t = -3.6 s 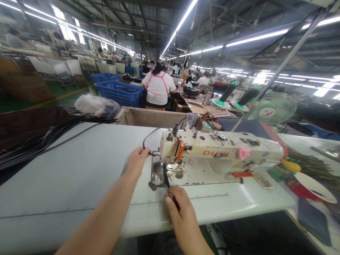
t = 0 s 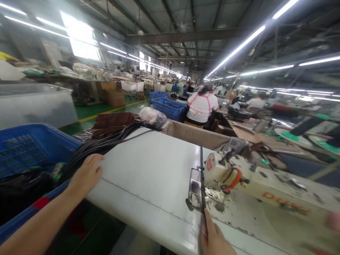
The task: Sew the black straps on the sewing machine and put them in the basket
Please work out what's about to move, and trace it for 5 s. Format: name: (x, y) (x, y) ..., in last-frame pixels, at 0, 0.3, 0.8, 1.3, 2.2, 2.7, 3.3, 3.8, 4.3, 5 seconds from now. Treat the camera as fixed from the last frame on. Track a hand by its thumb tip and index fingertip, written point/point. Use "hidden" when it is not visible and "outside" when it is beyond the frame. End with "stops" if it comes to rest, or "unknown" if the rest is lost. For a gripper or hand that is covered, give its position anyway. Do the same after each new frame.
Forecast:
black strap: (203, 195) (203, 202) (203, 204) (203, 199) (204, 156) (204, 152) (203, 151) (203, 151) (192, 156) (185, 158)
metal thread snips: hidden (202, 232) (208, 235) (224, 238) (223, 239) (221, 238) (221, 239) (222, 242) stops
left hand: (100, 166)/(104, 159) (169, 196)/(177, 189) (199, 217)/(205, 209) (205, 227)/(205, 204) (204, 226)/(204, 202) (202, 212)/(203, 196) (200, 209)/(202, 195) (198, 183)/(203, 182) (200, 182)/(203, 181) (194, 187)/(196, 188)
right hand: (208, 227)/(204, 208) (209, 234)/(204, 212) (207, 228)/(206, 214) (213, 224)/(210, 228) (213, 226)/(210, 231) (214, 228)/(209, 232) (214, 229)/(209, 232) (215, 230)/(210, 234) (215, 232)/(209, 234) (215, 233)/(209, 234)

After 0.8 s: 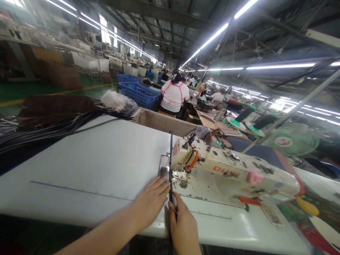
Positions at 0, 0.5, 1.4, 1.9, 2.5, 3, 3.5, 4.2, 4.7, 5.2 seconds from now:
black strap: (171, 184) (170, 180) (173, 142) (174, 138) (173, 138) (173, 137) (163, 143) (156, 146) (153, 149) (159, 160)
metal thread snips: (173, 209) (185, 208) (185, 208) (183, 209) (183, 209) (183, 211) stops
left hand: (166, 197)/(172, 188) (171, 203)/(172, 184) (170, 203)/(171, 183) (170, 191)/(171, 178) (168, 189)/(170, 177) (168, 167)/(172, 165) (170, 166)/(173, 165) (164, 171)/(166, 172) (162, 174)/(164, 175) (166, 189)/(169, 184)
right hand: (172, 204)/(173, 193) (177, 199)/(175, 203) (177, 201)/(175, 205) (178, 202)/(174, 206) (178, 203)/(174, 207) (179, 203)/(174, 208) (178, 205)/(174, 208) stops

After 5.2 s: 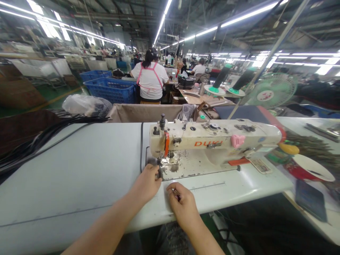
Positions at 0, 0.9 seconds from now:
black strap: (141, 154) (126, 189)
metal thread snips: (176, 194) (221, 221)
left hand: (158, 177)/(160, 172) (161, 194)/(163, 183)
right hand: (171, 192)/(167, 193) (222, 214)/(212, 220)

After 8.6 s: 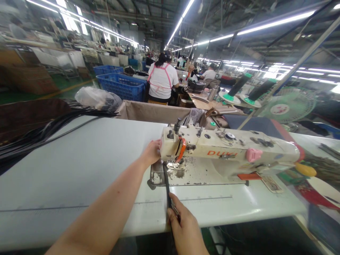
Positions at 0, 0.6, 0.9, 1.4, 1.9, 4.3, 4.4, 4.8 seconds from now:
black strap: hidden (155, 136) (142, 139) (120, 155) (114, 157) hidden hidden hidden
black strap: (168, 197) (171, 196) (168, 185) (166, 172) (166, 172) hidden hidden (165, 175)
metal thread snips: (175, 209) (179, 207) (167, 200) (147, 180) (153, 183) hidden hidden (164, 199)
left hand: (164, 151)/(170, 143) (159, 145)/(157, 148) (150, 147)/(148, 150) (132, 173)/(130, 172) (119, 180)/(122, 182) outside outside (121, 181)/(130, 171)
right hand: (170, 209)/(168, 193) (175, 204)/(173, 191) (164, 195)/(159, 201) (149, 171)/(142, 184) (151, 183)/(153, 185) unknown

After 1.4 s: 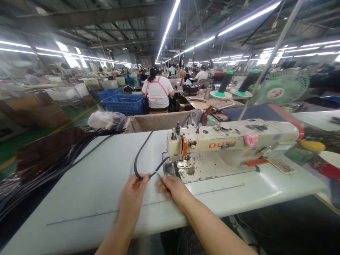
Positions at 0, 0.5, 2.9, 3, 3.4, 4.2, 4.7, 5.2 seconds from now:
black strap: (177, 172) (177, 172) hidden hidden (177, 175) (178, 181) (174, 169) (165, 133)
metal thread snips: (161, 181) (167, 183) hidden hidden (181, 197) (195, 194) stops
left hand: (148, 176)/(146, 177) (139, 183)/(141, 186) outside outside (140, 186)/(145, 176) (183, 190)/(180, 175) (179, 187)/(179, 177) (178, 187)/(179, 175)
right hand: (162, 172)/(158, 185) (166, 183)/(168, 185) unknown

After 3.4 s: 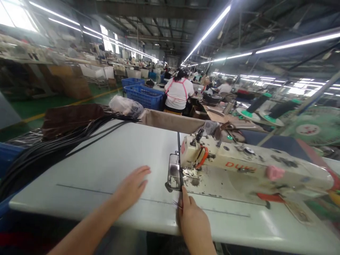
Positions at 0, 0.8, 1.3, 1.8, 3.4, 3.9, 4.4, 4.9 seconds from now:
black strap: (181, 181) (182, 188) (180, 174) (181, 136) hidden (169, 142) (161, 148) (159, 155)
metal thread snips: (179, 205) (197, 207) (196, 208) (195, 209) stops
left hand: (143, 179)/(150, 171) (184, 198)/(184, 182) (180, 193)/(182, 184) (179, 194)/(182, 182) unknown
right hand: (186, 205)/(183, 188) (189, 197)/(185, 202) (188, 198)/(185, 204) (189, 200)/(186, 205) (191, 205)/(186, 209) stops

